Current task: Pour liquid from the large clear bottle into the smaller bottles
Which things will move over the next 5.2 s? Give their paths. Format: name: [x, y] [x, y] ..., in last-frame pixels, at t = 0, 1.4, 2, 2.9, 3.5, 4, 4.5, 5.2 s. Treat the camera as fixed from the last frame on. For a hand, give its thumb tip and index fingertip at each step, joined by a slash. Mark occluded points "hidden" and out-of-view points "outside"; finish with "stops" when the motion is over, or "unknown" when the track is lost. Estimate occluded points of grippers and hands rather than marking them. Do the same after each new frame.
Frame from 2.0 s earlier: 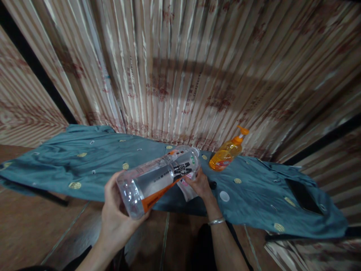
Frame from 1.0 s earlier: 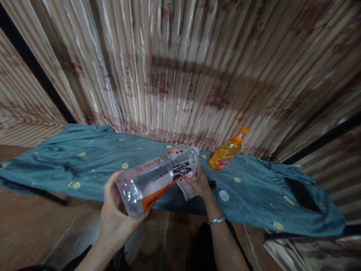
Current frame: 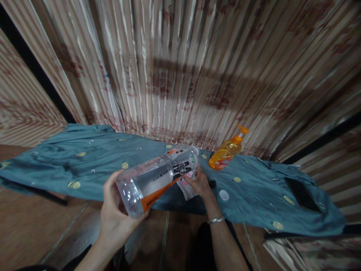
left hand: [147, 199]/[124, 172] [148, 198]/[122, 172] [148, 199]/[122, 171] [151, 200]/[122, 169] [151, 199]/[123, 169] [150, 200]/[122, 171] [150, 198]/[122, 170] [148, 198]/[119, 165]

